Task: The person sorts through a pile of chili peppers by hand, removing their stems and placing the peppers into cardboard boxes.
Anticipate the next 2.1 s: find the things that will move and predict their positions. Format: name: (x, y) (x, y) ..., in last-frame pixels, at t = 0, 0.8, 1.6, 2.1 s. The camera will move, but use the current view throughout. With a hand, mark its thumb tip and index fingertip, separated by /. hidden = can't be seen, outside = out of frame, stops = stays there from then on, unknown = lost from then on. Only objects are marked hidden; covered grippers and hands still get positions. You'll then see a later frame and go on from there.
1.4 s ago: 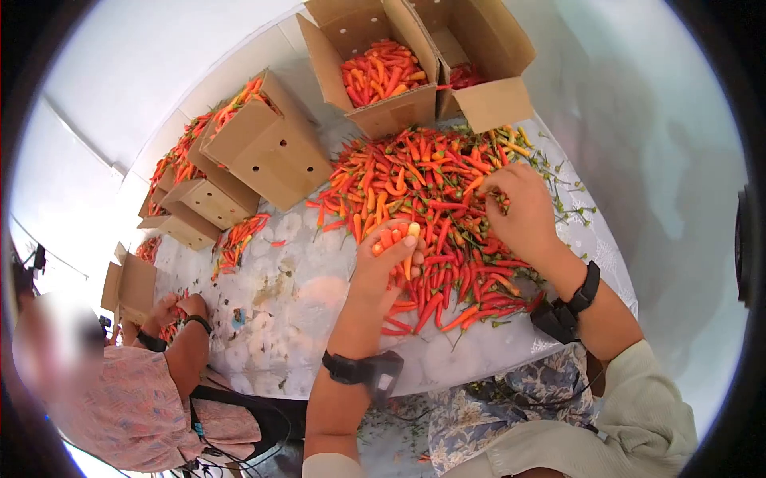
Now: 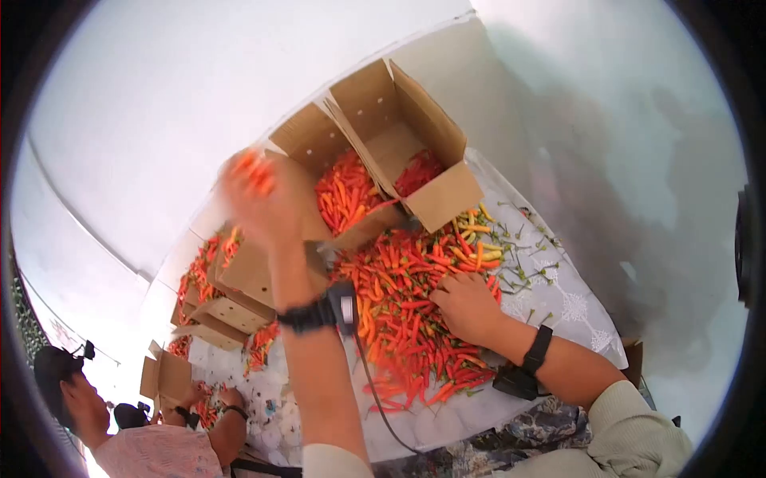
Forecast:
left hand: (270, 159)/(254, 159) (327, 322)/(316, 317) (373, 326)/(352, 305) (352, 254)/(343, 248)
right hand: (445, 311)/(438, 301) (440, 308)/(435, 301) (438, 307)/(430, 302) (410, 384)/(380, 347)

